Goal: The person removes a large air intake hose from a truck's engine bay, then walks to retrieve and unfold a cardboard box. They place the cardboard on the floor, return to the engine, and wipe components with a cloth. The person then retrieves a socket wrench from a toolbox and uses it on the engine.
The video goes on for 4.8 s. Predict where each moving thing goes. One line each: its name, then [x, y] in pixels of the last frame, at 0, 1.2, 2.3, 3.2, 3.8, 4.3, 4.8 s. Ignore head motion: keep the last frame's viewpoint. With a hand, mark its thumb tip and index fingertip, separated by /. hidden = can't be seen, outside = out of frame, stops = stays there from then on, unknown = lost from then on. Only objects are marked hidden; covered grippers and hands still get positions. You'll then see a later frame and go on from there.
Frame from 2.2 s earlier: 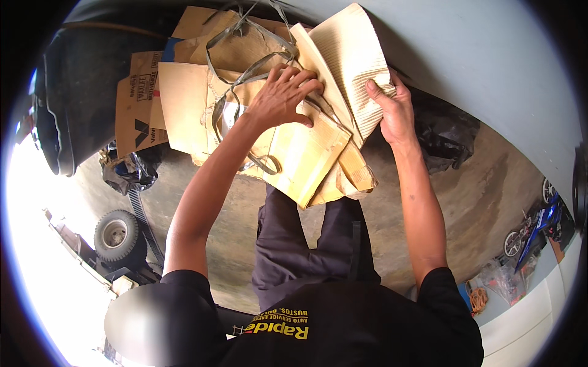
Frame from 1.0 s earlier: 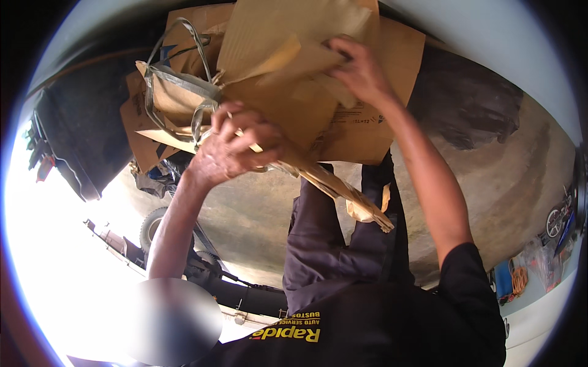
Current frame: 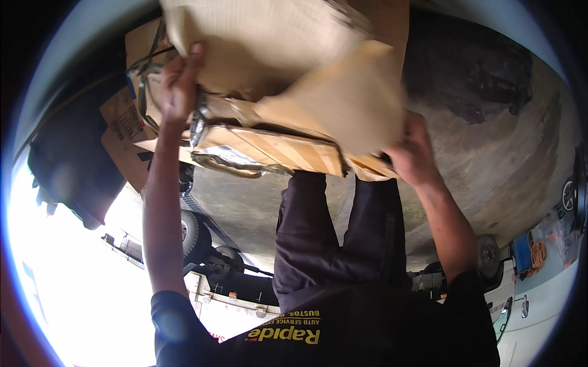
brown paper piece: [345, 101] [442, 256] [458, 352] [508, 318] [536, 291] [547, 287] [556, 275]
corrugated cardboard sheet: [257, 41] [235, 54] hidden hidden hidden hidden hidden
left hand: [196, 49]/[205, 57] [434, 294]/[448, 231] [460, 354]/[464, 350] [508, 322]/[512, 316] [540, 288]/[540, 288] [552, 284]/[550, 284] [559, 273]/[557, 273]
right hand: [378, 139]/[369, 128] [473, 265]/[463, 245] [459, 354]/[460, 349] [507, 320]/[508, 315] [537, 292]/[540, 292] [548, 286]/[549, 287] [557, 275]/[558, 274]

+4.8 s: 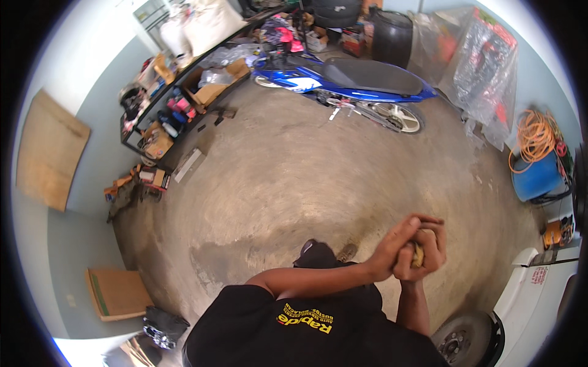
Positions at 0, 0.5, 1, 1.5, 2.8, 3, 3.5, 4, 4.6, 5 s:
brown paper piece: [416, 254] [449, 130] [500, 112] [543, 136] hidden hidden hidden hidden hidden hidden
left hand: [411, 222]/[432, 217] [445, 110]/[452, 111] [502, 117]/[500, 117] [539, 130]/[540, 135] unknown
right hand: [408, 242]/[411, 232] [446, 124]/[445, 120] [509, 109]/[510, 109] [540, 130]/[547, 133] unknown

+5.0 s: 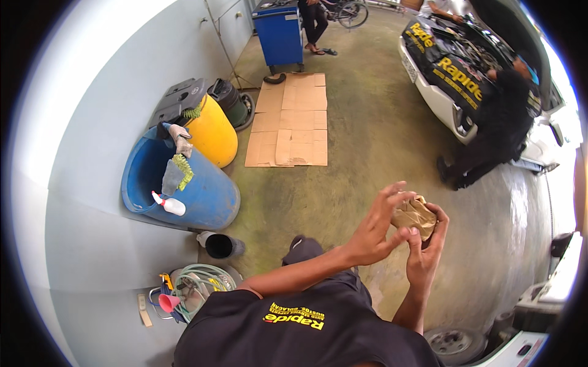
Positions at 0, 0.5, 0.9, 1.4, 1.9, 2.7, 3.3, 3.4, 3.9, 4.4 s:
brown paper piece: [414, 217] [414, 86] [455, 71] [469, 52] [489, 64] [474, 83] [472, 86] [474, 84] [475, 86] [477, 81]
left hand: [409, 223]/[407, 193] [404, 79]/[406, 80] [451, 64]/[452, 65] [460, 44]/[458, 45] [455, 49]/[456, 50] [456, 50]/[456, 51] [456, 51]/[457, 51] [456, 50]/[456, 51] [446, 47]/[446, 47] [446, 47]/[446, 48]
right hand: [412, 230]/[426, 206] [417, 89]/[423, 81] [455, 68]/[457, 67] [470, 53]/[471, 52] [486, 63]/[490, 64] [475, 83]/[476, 85] [471, 85]/[473, 89] [474, 84]/[475, 87] [476, 87]/[474, 85] [478, 82]/[478, 83]

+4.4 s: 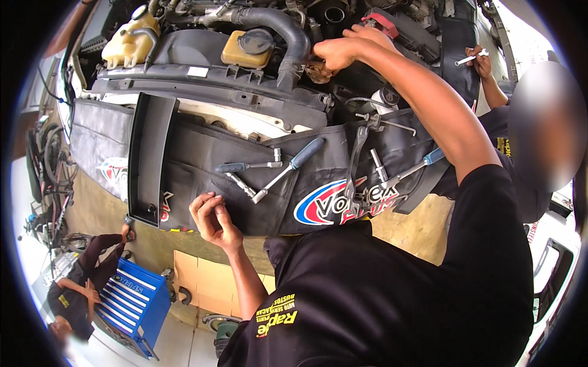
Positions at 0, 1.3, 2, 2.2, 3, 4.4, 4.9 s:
left hand: [218, 204]/[219, 198] [224, 201]/[226, 197] [221, 196]/[224, 193] stops

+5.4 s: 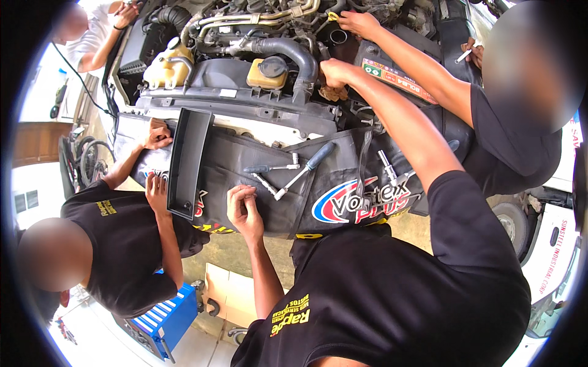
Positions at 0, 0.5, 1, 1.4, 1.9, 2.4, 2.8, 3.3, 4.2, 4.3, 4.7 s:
left hand: [249, 192]/[252, 190] [240, 198]/[248, 186] [203, 229]/[206, 187] [216, 227]/[219, 189] [228, 232]/[237, 196] [263, 201]/[258, 191] [263, 205]/[261, 198] [262, 206]/[262, 200] [309, 219]/[308, 213] [311, 218]/[310, 213] [248, 223]/[246, 211]
right hand: [332, 83]/[329, 80] [342, 90]/[338, 91] [341, 86]/[333, 66] [328, 148]/[275, 158] [318, 173]/[276, 180] [347, 85]/[342, 79] [337, 89]/[335, 87] [333, 91]/[332, 88] [399, 199]/[399, 192] [408, 197]/[409, 190] [413, 188]/[412, 180]

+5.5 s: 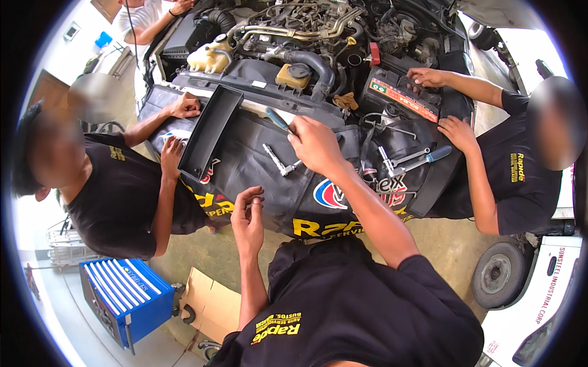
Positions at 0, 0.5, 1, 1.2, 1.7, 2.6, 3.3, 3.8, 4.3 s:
small blue-handled ratchet with socket: [287, 127] [355, 213] [312, 176] [306, 170] [342, 179] [181, 298] [97, 242] [79, 249] [75, 260]
left hand: [260, 200]/[260, 189] [321, 221]/[330, 207] [303, 181]/[310, 163] [300, 178]/[307, 158] [304, 184]/[301, 168] [187, 330]/[187, 325] [136, 303]/[134, 302] [125, 311]/[126, 304] [123, 298]/[126, 295]
right hand: [292, 139]/[296, 132] [366, 210]/[363, 201] [315, 174]/[316, 190] [307, 170]/[311, 189] [344, 177]/[339, 190] [181, 299]/[181, 296] [93, 241]/[94, 240] [75, 249]/[77, 249] [76, 263]/[77, 264]

